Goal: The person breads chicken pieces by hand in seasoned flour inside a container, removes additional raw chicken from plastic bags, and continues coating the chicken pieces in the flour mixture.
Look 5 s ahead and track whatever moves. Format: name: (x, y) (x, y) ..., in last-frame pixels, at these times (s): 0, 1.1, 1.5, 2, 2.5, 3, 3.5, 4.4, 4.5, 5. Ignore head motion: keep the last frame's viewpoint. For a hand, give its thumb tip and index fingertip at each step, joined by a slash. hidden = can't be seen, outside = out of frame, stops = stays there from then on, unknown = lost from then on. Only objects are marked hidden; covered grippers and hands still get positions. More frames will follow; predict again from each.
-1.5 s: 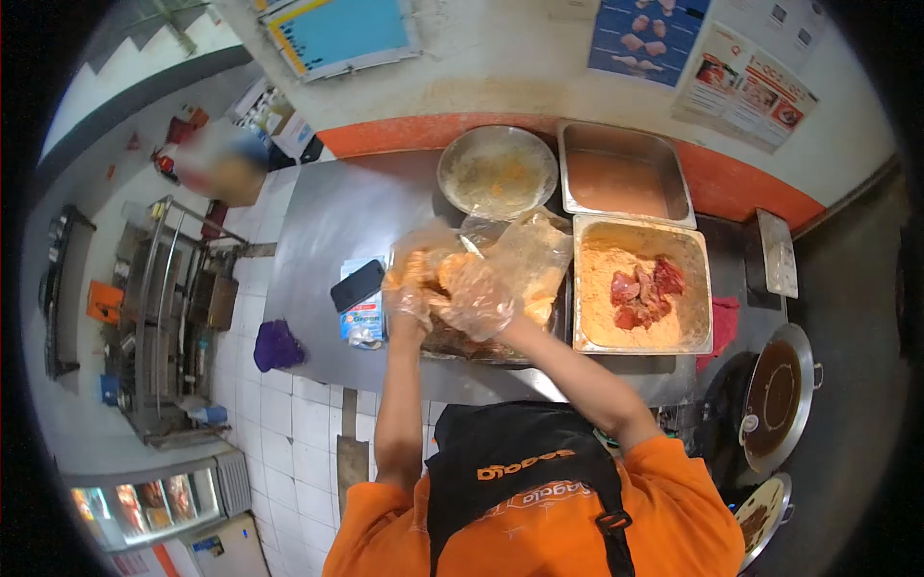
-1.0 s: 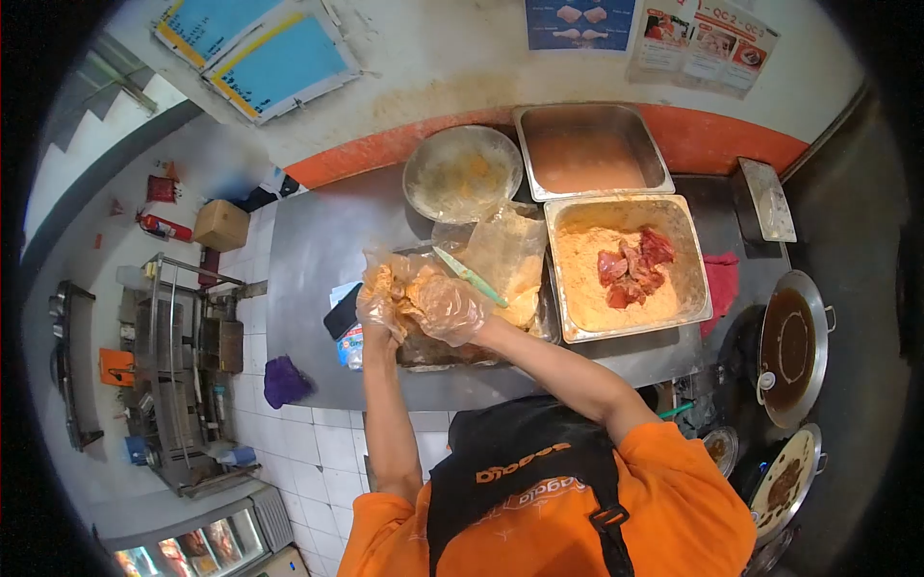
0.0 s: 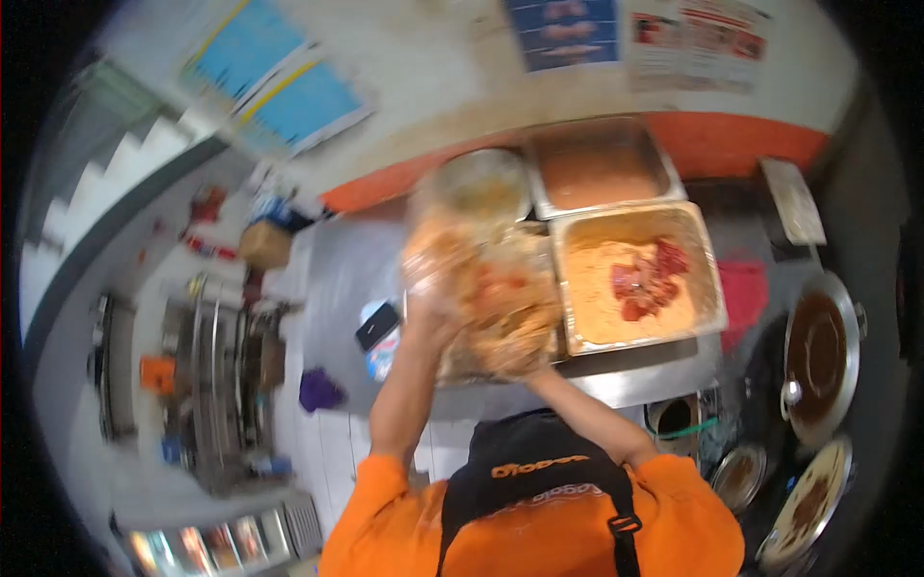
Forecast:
clear plastic chicken bag: (488, 281) (611, 261) (622, 255) (610, 258) (508, 272) (454, 310) (457, 302) stops
bunch of chicken pieces: (498, 288) (608, 278) (619, 264) (616, 252) (663, 266) (603, 274) (614, 271) (641, 253) (644, 245) (637, 246)
left hand: (446, 247)/(452, 233) (629, 299)/(632, 250) (636, 258)/(644, 230) (622, 251)/(624, 216) (466, 324)/(460, 306) (431, 355)/(419, 344) (556, 314)/(540, 290) (629, 278)/(630, 280) (620, 254)/(627, 255) (615, 255)/(629, 265)
right hand: (470, 343)/(490, 300) (632, 257)/(597, 250) (650, 251)/(610, 233) (654, 256)/(609, 237) (585, 287)/(574, 267) (633, 281)/(634, 249) (627, 284)/(621, 261) (642, 273)/(643, 269) (654, 259)/(653, 260) (640, 261)/(637, 260)

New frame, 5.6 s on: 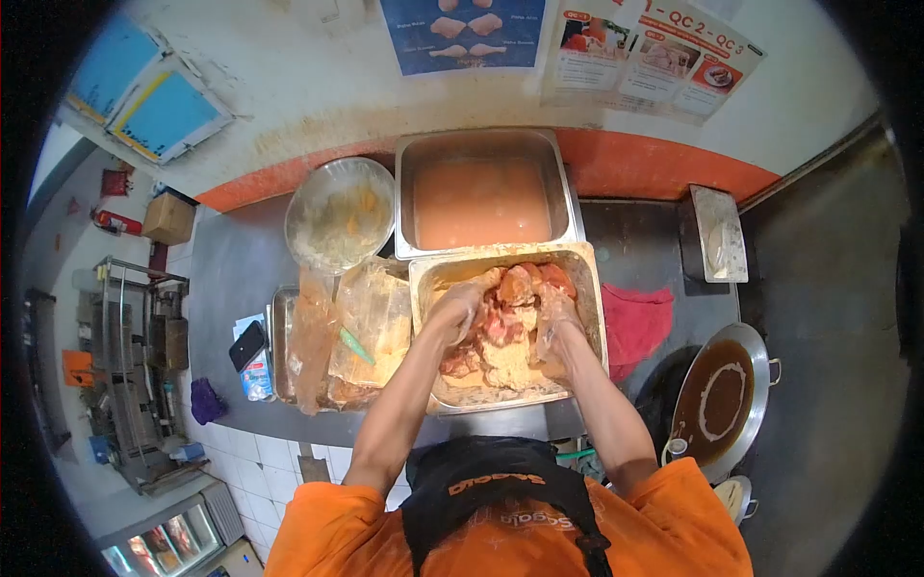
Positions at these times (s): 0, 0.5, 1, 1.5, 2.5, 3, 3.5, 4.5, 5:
bunch of chicken pieces: (505, 310) (492, 318) (491, 312) (498, 317) (501, 329) (489, 336) (500, 337) (507, 323) (509, 322)
left hand: (491, 275)/(498, 289) (444, 324)/(472, 312) (487, 317)/(502, 315) (477, 298)/(493, 304) (467, 353)/(464, 338) (451, 311)/(464, 303) (448, 316)/(469, 319) (465, 332)/(482, 336) (472, 308)/(492, 305)
right hand: (540, 276)/(527, 278) (531, 309)/(535, 317) (496, 316)/(501, 295) (490, 339)/(504, 320) (528, 326)/(532, 304) (466, 327)/(471, 313) (516, 329)/(530, 312) (532, 360)/(536, 341) (513, 321)/(516, 327)

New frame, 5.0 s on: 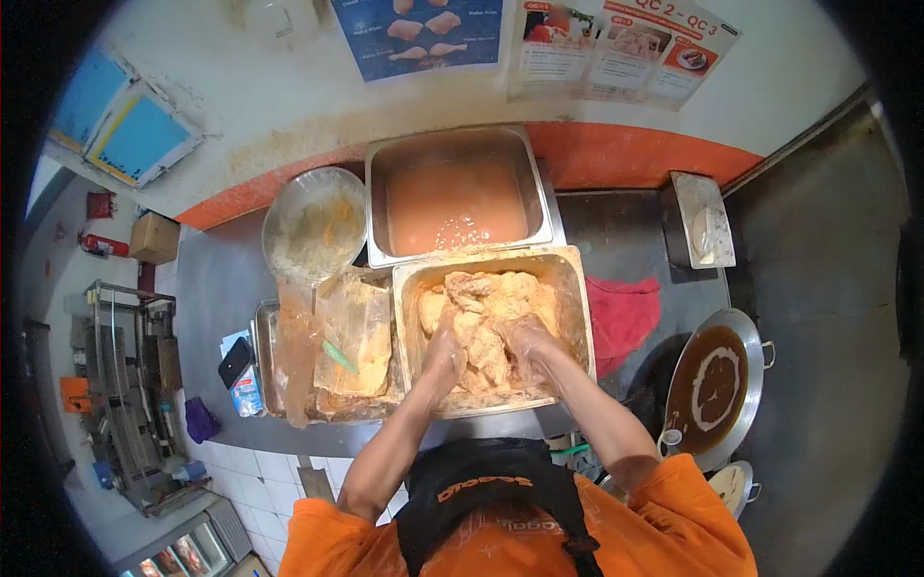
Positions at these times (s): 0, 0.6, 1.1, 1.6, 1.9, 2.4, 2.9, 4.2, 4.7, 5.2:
bunch of chicken pieces: (487, 325) (489, 327) (489, 331) (523, 335) (518, 338) (491, 339) (505, 346) (465, 334) (485, 336) (466, 333)
left hand: (450, 312)/(470, 307) (458, 306)/(474, 305) (453, 357)/(467, 346) (472, 339)/(493, 310) (491, 344)/(513, 315) (421, 314)/(436, 287) (437, 306)/(438, 279) (437, 340)/(446, 328) (464, 335)/(478, 322) (444, 333)/(451, 330)
right hand: (490, 323)/(496, 329) (472, 331)/(482, 324) (508, 343)/(508, 330) (464, 326)/(468, 307) (502, 287)/(496, 279) (526, 333)/(539, 306) (477, 398)/(476, 376) (485, 313)/(507, 301) (519, 350)/(511, 315) (525, 340)/(521, 296)

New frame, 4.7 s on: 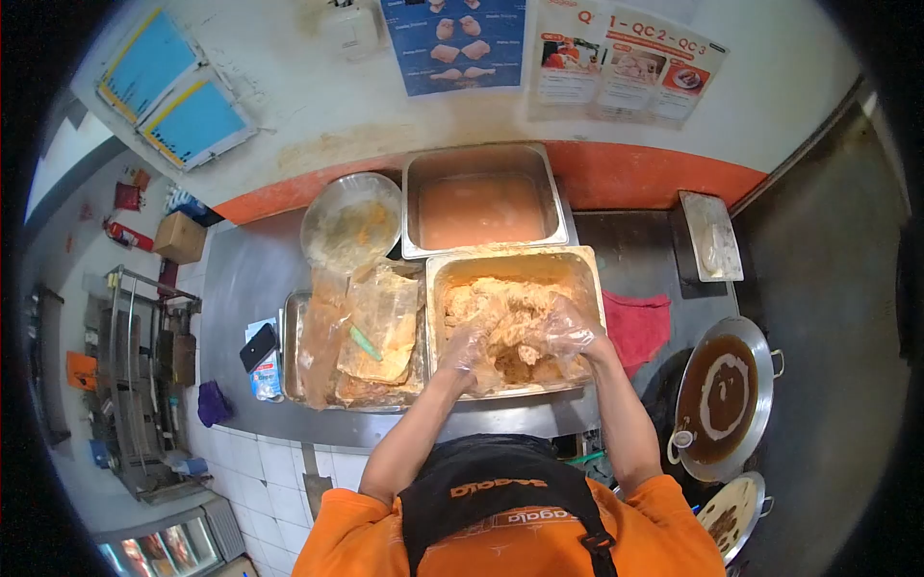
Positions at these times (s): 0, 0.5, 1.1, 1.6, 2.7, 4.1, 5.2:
bunch of chicken pieces: (505, 317) (488, 318) (459, 311) (465, 308) (483, 326) (509, 340) (462, 201)
left hand: (486, 318)/(499, 309) (467, 325)/(473, 323) (447, 314)/(446, 293) (458, 322)/(457, 304) (471, 313)/(488, 290) (525, 361)/(501, 281) (469, 214)/(462, 211)
right hand: (536, 326)/(529, 296) (541, 314)/(538, 275) (546, 329)/(550, 318) (554, 313)/(555, 295) (493, 309)/(477, 277) (522, 302)/(513, 278) (524, 344)/(540, 329)

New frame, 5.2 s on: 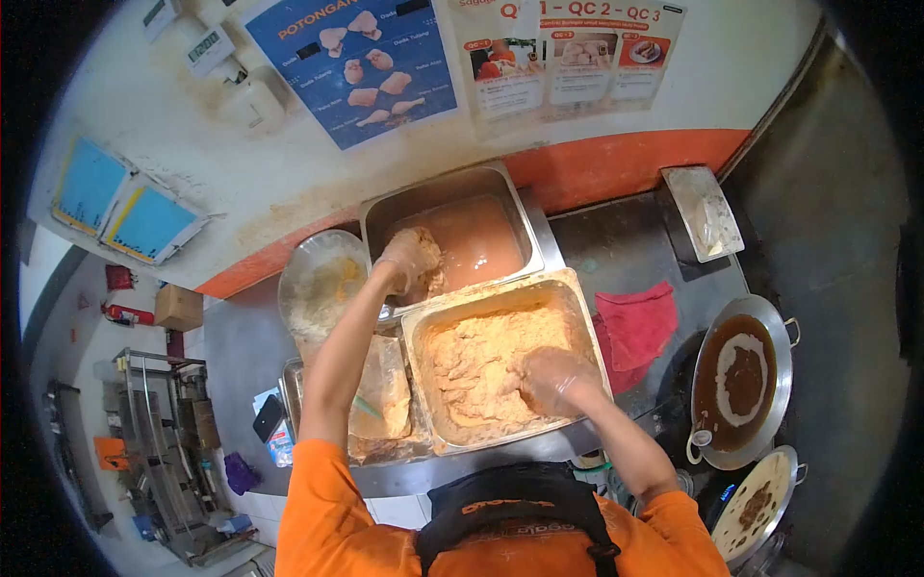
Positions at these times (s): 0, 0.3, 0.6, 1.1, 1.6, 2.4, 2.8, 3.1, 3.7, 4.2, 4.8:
bunch of chicken pieces: (422, 252) (430, 265) (424, 264) (422, 240) (415, 245) (511, 335) stops
bunch of chicken pieces: hidden hidden hidden hidden hidden (559, 325) (459, 237) (469, 261) (481, 259) (467, 237) (555, 318)
bunch of chicken pieces: hidden hidden hidden hidden hidden hidden (486, 366) (435, 318) (417, 288) (422, 249) (493, 329)
left hand: (435, 258)/(429, 255) (444, 274)/(438, 266) (442, 262)/(427, 248) (420, 230)/(411, 217) (415, 240)/(408, 213) (486, 343)/(492, 329) (502, 364)/(489, 355) (454, 320)/(448, 300) (431, 289)/(426, 276) (418, 250)/(413, 243) (511, 329)/(502, 304)
right hand: (513, 392)/(530, 369) (511, 402)/(505, 377) (513, 382)/(530, 368) (508, 356)/(515, 341) (490, 386)/(503, 349) (575, 344)/(577, 316) (449, 236)/(455, 223) (456, 266)/(460, 247) (479, 272)/(481, 258) (461, 247)/(460, 221) (549, 349)/(560, 333)

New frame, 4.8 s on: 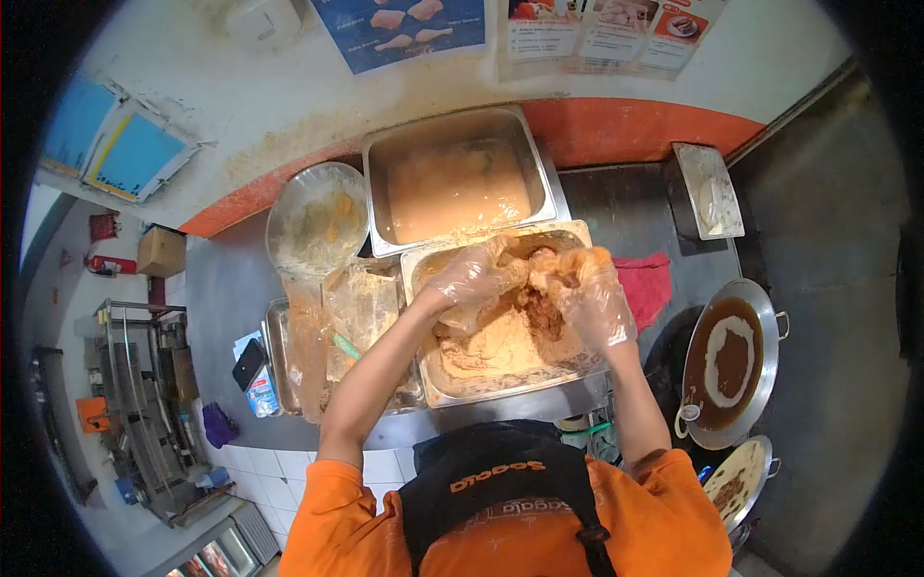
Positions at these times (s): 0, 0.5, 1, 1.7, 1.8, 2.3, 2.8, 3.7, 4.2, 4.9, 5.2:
bunch of chicken pieces: (563, 270) (530, 269) stops
bunch of chicken pieces: hidden (476, 338) (485, 345) (482, 314) (489, 323) (478, 306) (476, 298) (455, 305) (446, 297) (379, 237) (418, 180)
left hand: (522, 274)/(513, 248) (452, 319)/(464, 288) (465, 339)/(479, 307) (467, 343)/(468, 278) (480, 354)/(481, 280) (473, 342)/(469, 277) (492, 340)/(471, 270) (425, 283)/(458, 269) (418, 285)/(447, 266) (351, 222)/(385, 204) (428, 164)/(427, 153)
right hand: (558, 300)/(570, 285) (506, 338)/(508, 323) (511, 351)/(515, 344) (548, 309)/(553, 288) (537, 311)/(542, 290) (546, 282)/(535, 247) (490, 317)/(478, 282) (474, 319)/(474, 276) (522, 341)/(530, 302) (476, 320)/(469, 294) (461, 341)/(459, 335)

